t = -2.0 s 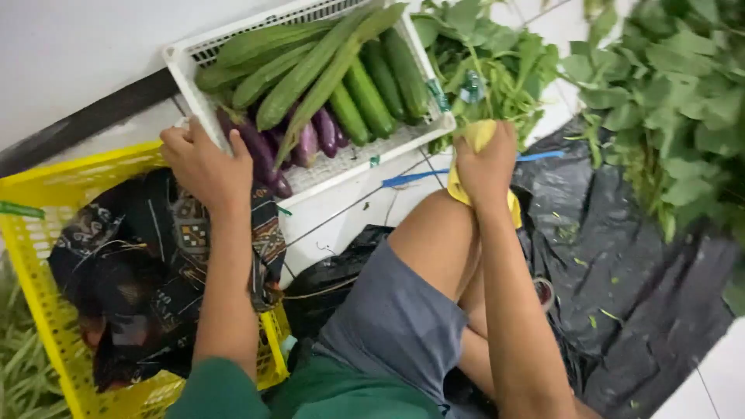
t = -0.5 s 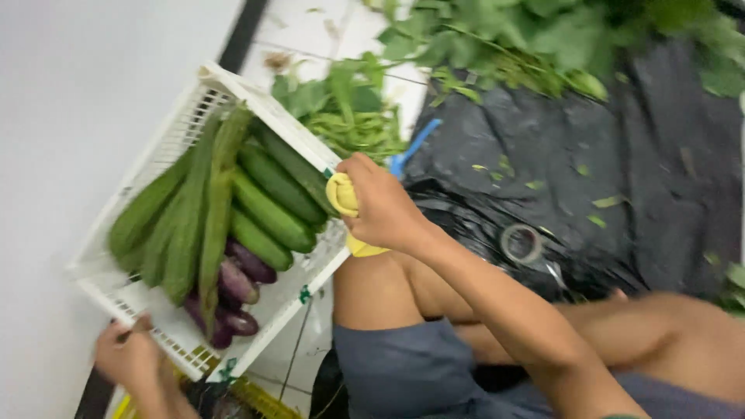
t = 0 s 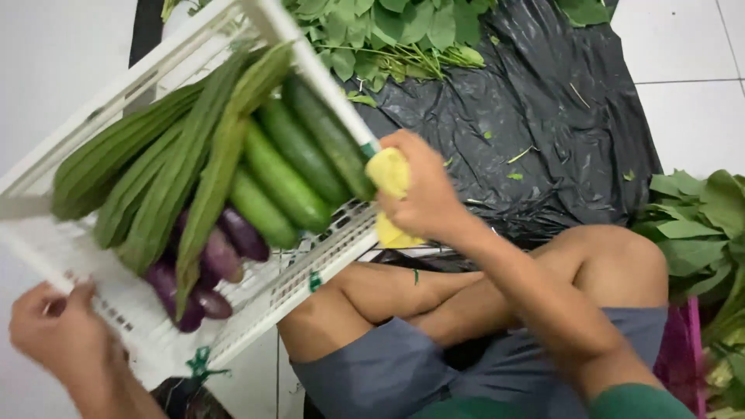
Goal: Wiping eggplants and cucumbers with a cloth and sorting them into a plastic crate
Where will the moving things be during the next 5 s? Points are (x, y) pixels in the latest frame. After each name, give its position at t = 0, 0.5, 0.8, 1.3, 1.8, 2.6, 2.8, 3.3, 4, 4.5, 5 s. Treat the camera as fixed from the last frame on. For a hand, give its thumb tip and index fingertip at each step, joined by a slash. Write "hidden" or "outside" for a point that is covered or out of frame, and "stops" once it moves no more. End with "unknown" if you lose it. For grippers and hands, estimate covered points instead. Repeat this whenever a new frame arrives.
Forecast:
white plastic crate: (198, 192) (405, 137) (439, 146) (464, 145) (472, 127) (445, 134) stops
yellow cloth: (391, 192) (614, 134) (611, 144) (598, 167) (466, 162) (372, 214) (334, 301) (250, 372) (217, 341) (220, 349) (203, 349)
dark patterned cloth: (186, 400) (186, 400) (186, 400) (186, 400) (186, 400) (186, 400) (186, 400) (205, 372) (190, 416) outside outside
yellow plastic crate: (164, 373) (164, 373) (164, 373) (164, 373) (164, 373) (164, 373) (164, 373) (164, 373) outside outside outside
left hand: (83, 285)/(61, 289) (327, 133)/(321, 125) (384, 128)/(376, 126) (386, 121)/(378, 134) (389, 165)/(384, 182) (245, 148)/(241, 153) (187, 284)/(159, 275) (159, 413)/(138, 390) outside outside outside
right hand: (386, 190)/(378, 158) (608, 131)/(617, 101) (604, 140)/(610, 122) (595, 157)/(596, 144) (415, 197)/(409, 172) (346, 236)/(344, 217) (319, 315)/(294, 262) (230, 375)/(217, 362) (174, 338)/(180, 310) (183, 352)/(194, 321) (171, 345)/(184, 327)

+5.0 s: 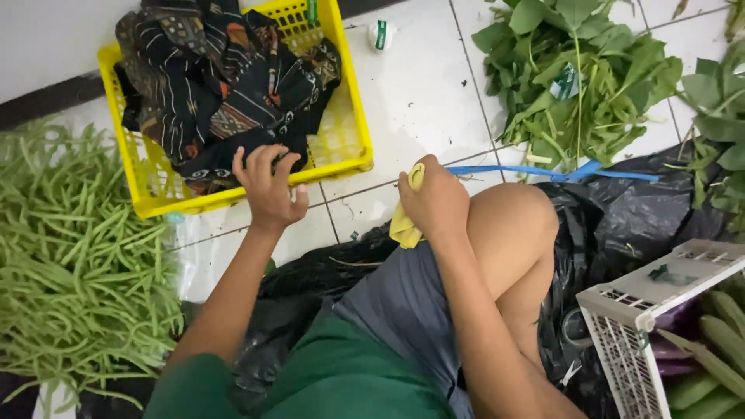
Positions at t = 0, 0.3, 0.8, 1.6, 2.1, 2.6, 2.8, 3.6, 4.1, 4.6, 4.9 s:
yellow cloth: (406, 212) (408, 207) (409, 211) (398, 218) (388, 227) (451, 250) (491, 312) outside outside outside outside
yellow plastic crate: (239, 105) (368, 166) stops
small white object with green label: (381, 35) (381, 35) (362, 58) (322, 106) (332, 147) (318, 161) (307, 174) hidden hidden hidden hidden
long ridge gourd: (708, 363) (708, 363) (708, 363) (708, 363) (708, 363) (708, 363) (708, 363) (708, 363) outside outside outside
left hand: (306, 183)/(300, 155) (373, 72)/(389, 51) (381, 44)/(387, 27) (310, 99)/(334, 94) (338, 160)/(340, 140) (343, 147)/(341, 127) (458, 234)/(468, 200) outside outside outside outside
right hand: (404, 179)/(421, 177) (408, 172)/(423, 170) (407, 176)/(419, 170) (386, 195)/(392, 180) (375, 208)/(374, 177) (485, 286)/(511, 197) (540, 325)/(548, 261) outside outside outside outside

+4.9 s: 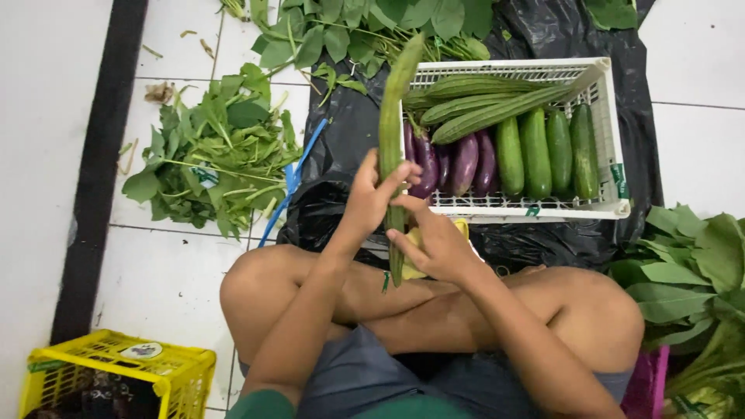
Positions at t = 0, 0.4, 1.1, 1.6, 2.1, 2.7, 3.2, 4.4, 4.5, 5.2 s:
yellow cloth: (431, 250) (462, 286) (454, 285) (480, 306) (522, 259) (477, 240) (440, 234) (542, 231) (540, 230) (576, 169)
long ridge gourd: (391, 145) (354, 152) (379, 148) (370, 147) stops
long ridge gourd: (495, 113) (495, 113) (495, 113) (495, 113) (495, 113) (495, 113) (495, 113) (516, 112) (519, 113) (506, 109)
small purple eggplant: (426, 163) (426, 163) (426, 163) (426, 163) (433, 151) (394, 148) (346, 159) (355, 182) stops
left hand: (406, 166)/(402, 155) (363, 159)/(351, 151) (388, 178)/(383, 158) (414, 205)/(423, 201) (448, 185)/(448, 158) (381, 168)/(393, 154) (353, 182)/(353, 164) (507, 147)/(511, 120) (510, 141)/(515, 113) (459, 110)/(478, 80)
right hand: (396, 233)/(394, 199) (410, 257)/(404, 258) (397, 275)/(405, 279) (425, 292)/(425, 279) (490, 216)/(484, 201) (455, 195)/(447, 188) (410, 197)/(406, 189) (542, 160)/(546, 161) (539, 161)/(544, 161) (618, 125)/(667, 94)

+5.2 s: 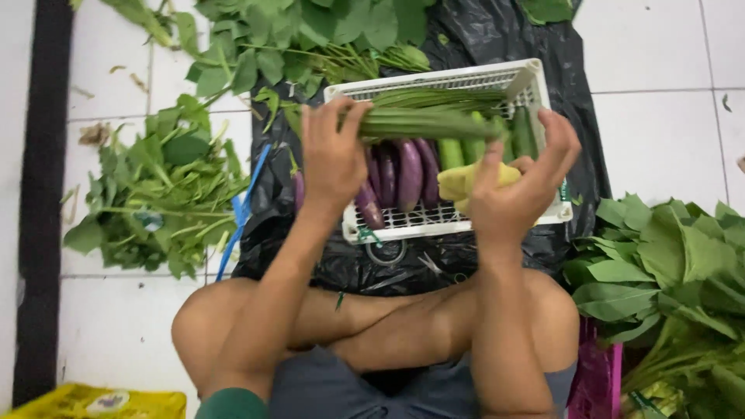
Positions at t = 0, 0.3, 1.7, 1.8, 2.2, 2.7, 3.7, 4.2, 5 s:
yellow cloth: (471, 183) (376, 289) (371, 324) (370, 326) (406, 346) (457, 346) (406, 295) stops
long ridge gourd: (419, 123) (296, 201) (336, 183) stops
light green cucumber: (452, 155) (452, 155) (452, 155) (452, 155) (452, 155) (452, 155) (452, 155) (452, 155) (464, 144)
left hand: (361, 133)/(370, 105) (274, 192)/(277, 192) (291, 251)/(294, 238) (292, 261)/(293, 256) (359, 329)/(371, 323) (451, 323)/(422, 330) (414, 202)/(411, 175) (422, 197)/(415, 177) (430, 198)/(422, 178)
right hand: (495, 140)/(528, 109) (310, 256)/(306, 248) (332, 327)/(337, 313) (341, 334)/(341, 314) (411, 367)/(414, 343) (518, 256)/(507, 261) (448, 194)/(466, 162) (462, 190)/(479, 180) (459, 186)/(485, 162)

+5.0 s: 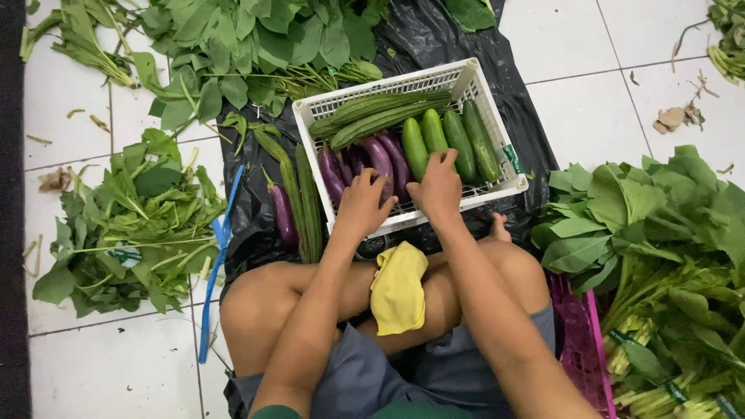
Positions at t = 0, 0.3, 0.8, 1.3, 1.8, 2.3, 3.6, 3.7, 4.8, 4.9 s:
light green cucumber: (416, 149) (420, 151) (429, 162) (347, 229) (347, 214) (347, 215) (357, 207) (357, 211) (299, 190) (300, 190)
left hand: (393, 199)/(384, 183) (392, 202)/(383, 188) (382, 220)/(381, 218) (367, 266)/(360, 256) (358, 252)/(348, 245) (361, 248)/(351, 242) (370, 236)/(354, 225) (361, 235)/(350, 227) (296, 208)/(269, 198) (296, 209)/(267, 197)
right hand: (417, 185)/(436, 160) (421, 170)/(436, 147) (432, 179)/(448, 172) (379, 265)/(371, 264) (388, 261)/(395, 253) (413, 248)/(422, 247) (376, 277)/(391, 267) (366, 281)/(375, 276) (317, 274)/(319, 270) (318, 281)/(319, 278)

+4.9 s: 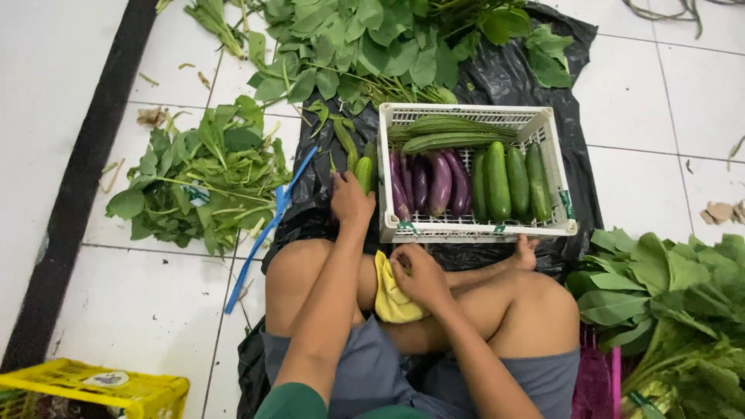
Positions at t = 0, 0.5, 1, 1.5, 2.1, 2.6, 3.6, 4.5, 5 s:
small scissors: (404, 263) (417, 294) (419, 284) stops
slender purple eggplant: (459, 183) (459, 183) (459, 183) (479, 177) (506, 188) (441, 209) (367, 179) stops
plump purple eggplant: (440, 183) (440, 183) (440, 183) (440, 183) (440, 183) (440, 183) (440, 183) (449, 183) (399, 176)
left hand: (370, 195)/(347, 177) (428, 192)/(422, 180) (459, 215)/(453, 205) (461, 215)/(449, 209) (460, 210)/(453, 208) (444, 201)/(433, 188) (433, 198)/(429, 187) (447, 194)/(430, 203) (397, 175)/(390, 170)
right hand: (393, 261)/(393, 259) (439, 319)/(425, 289) (481, 202)/(486, 191) (484, 201)/(501, 195) (520, 190)/(515, 200) (453, 229)/(441, 233) (467, 207)/(464, 203) (460, 186)/(462, 195) (408, 218)/(406, 202)

